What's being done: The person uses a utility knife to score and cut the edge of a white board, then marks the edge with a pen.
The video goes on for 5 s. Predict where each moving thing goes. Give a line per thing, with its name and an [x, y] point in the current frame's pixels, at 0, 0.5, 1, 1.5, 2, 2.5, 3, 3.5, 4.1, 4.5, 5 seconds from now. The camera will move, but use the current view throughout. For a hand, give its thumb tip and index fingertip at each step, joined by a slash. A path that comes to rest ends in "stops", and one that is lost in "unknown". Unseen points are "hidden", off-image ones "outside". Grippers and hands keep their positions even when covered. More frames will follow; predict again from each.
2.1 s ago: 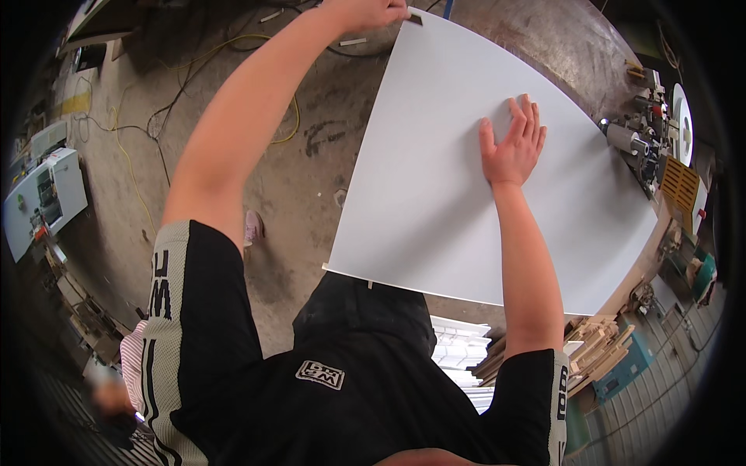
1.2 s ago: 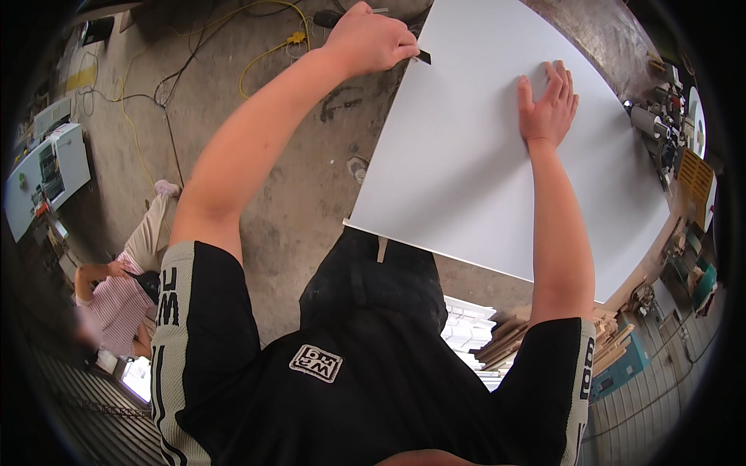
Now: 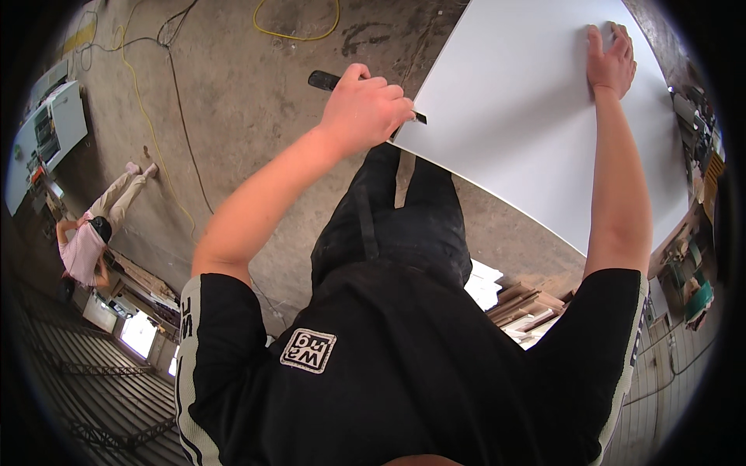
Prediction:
black utility knife: [368, 97] [356, 125] [315, 118] [368, 124] [350, 167] [394, 158] [364, 172] [383, 168] [373, 184] [371, 182] [367, 187]
left hand: [406, 114]/[401, 111] [393, 140]/[388, 137] [333, 114]/[322, 119] [387, 125]/[375, 123] [356, 141]/[367, 144] [390, 130]/[400, 143] [375, 143]/[378, 152] [386, 166]/[390, 163] [384, 163]/[390, 169] [383, 163]/[389, 168] [377, 161]/[385, 166]

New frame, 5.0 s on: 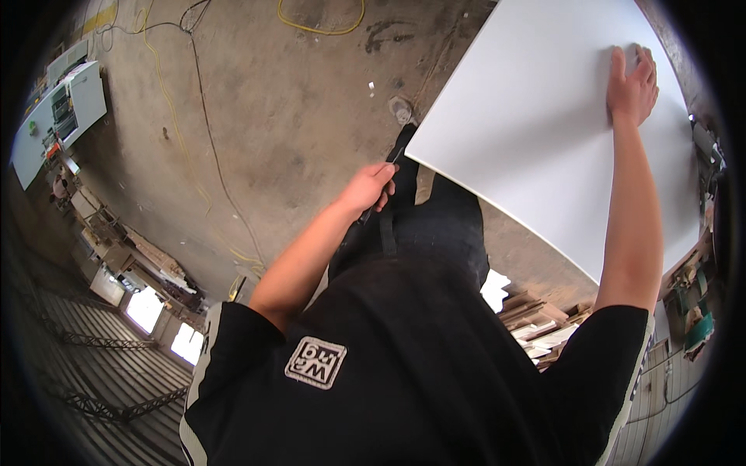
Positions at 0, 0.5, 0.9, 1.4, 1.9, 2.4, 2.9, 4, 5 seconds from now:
black utility knife: [380, 189] [396, 172] [393, 165] [387, 149] [385, 154] [387, 160] [416, 171] [485, 207] [547, 250]
left hand: [392, 164]/[400, 169] [410, 165]/[403, 144] [404, 166]/[395, 152] [396, 155]/[386, 163] [394, 162]/[376, 165] [399, 166]/[383, 170] [425, 179]/[411, 178] [492, 216]/[478, 214] [553, 257]/[542, 250]
right hand: [617, 48]/[642, 46] [626, 48]/[649, 49] [626, 51]/[652, 46] [608, 128]/[645, 89] [608, 130]/[646, 91] [605, 130]/[644, 92] [603, 129]/[642, 90] [588, 119]/[636, 85] [582, 117]/[631, 82]

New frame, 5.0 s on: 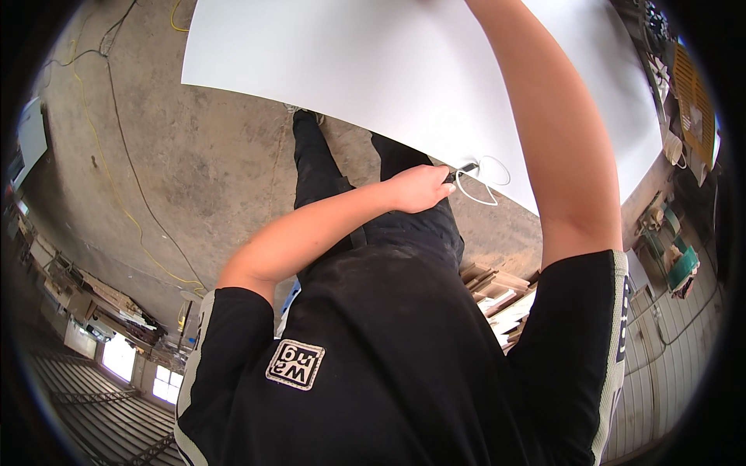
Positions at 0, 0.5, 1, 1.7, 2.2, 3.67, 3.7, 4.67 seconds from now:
black utility knife: [443, 181] [432, 175] [446, 178] [500, 199] [522, 212] [553, 230] [553, 230] [565, 237]
left hand: [452, 187]/[438, 184] [443, 181]/[431, 187] [461, 183]/[445, 187] [506, 205]/[495, 203] [528, 219]/[518, 212] [559, 236]/[549, 233] [559, 236]/[549, 233] [570, 241]/[562, 237]
right hand: outside [544, 100]/[574, 47] [547, 106]/[583, 48] [542, 98]/[577, 38] [540, 97]/[574, 36] [586, 150]/[608, 95] stops

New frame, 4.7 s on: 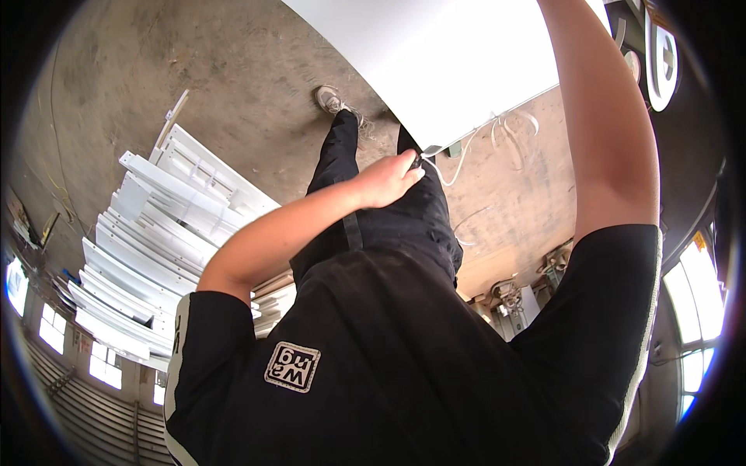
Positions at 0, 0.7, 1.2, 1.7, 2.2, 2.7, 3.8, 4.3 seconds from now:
black utility knife: [411, 164] [412, 161] [423, 160] [447, 145] [488, 121] [554, 82] [602, 75] [553, 80]
left hand: [421, 172]/[408, 166] [422, 160]/[419, 168] [435, 160]/[432, 163] [459, 144]/[455, 151] [501, 116]/[495, 121] [567, 82]/[556, 84] [609, 77]/[597, 76] [551, 55]/[546, 60]
right hand: outside outside outside outside outside outside outside [552, 16]/outside

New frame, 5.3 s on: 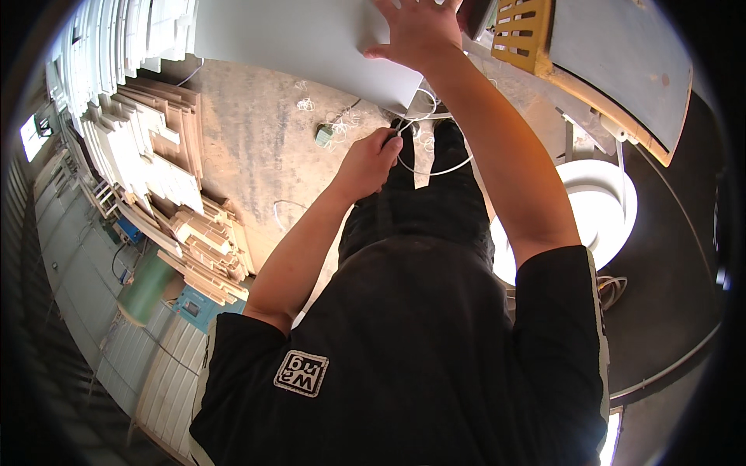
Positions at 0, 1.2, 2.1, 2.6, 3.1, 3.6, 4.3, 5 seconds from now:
black utility knife: [389, 139] [389, 136] [420, 146] [421, 145] [427, 137] [440, 120] [478, 46] [321, 196]
left hand: [399, 141]/[400, 144] [396, 134]/[394, 146] [422, 137]/[435, 133] [426, 134]/[436, 137] [434, 127]/[441, 133] [447, 111]/[453, 122] [485, 47]/[494, 61] [344, 183]/[336, 184]
right hand: [370, 49]/outside [372, 51]/outside [375, 8]/outside [376, 9]/outside [378, 7]/outside [377, 3]/outside outside outside

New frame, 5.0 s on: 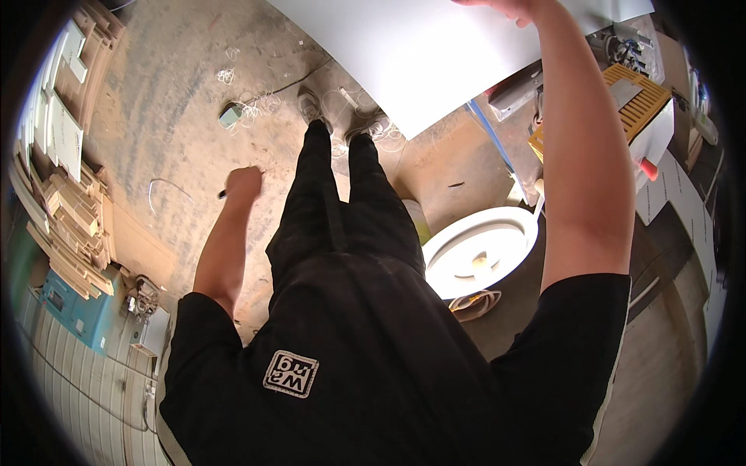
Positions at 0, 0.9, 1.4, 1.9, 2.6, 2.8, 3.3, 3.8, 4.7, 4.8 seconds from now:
black utility knife: [239, 184] [225, 141] [263, 67] [431, 30] [458, 30] [457, 28] [458, 25] [460, 32] [458, 19] [461, 25]
left hand: [270, 175]/[259, 175] [235, 145]/[231, 146] [262, 67]/[275, 63] [424, 45]/[453, 54] [446, 36]/[465, 58] [445, 34]/[466, 59] [446, 31]/[465, 56] [449, 36]/[467, 61] [447, 28]/[466, 51] [449, 30]/[468, 55]
right hand: [451, 3]/outside [430, 69]/[491, 69] [376, 132]/[424, 115] [387, 95]/[431, 97] [432, 53]/[469, 68] [432, 52]/[469, 67] [429, 51]/[466, 64] [434, 53]/[468, 67] [432, 44]/[466, 55] [436, 46]/[470, 59]

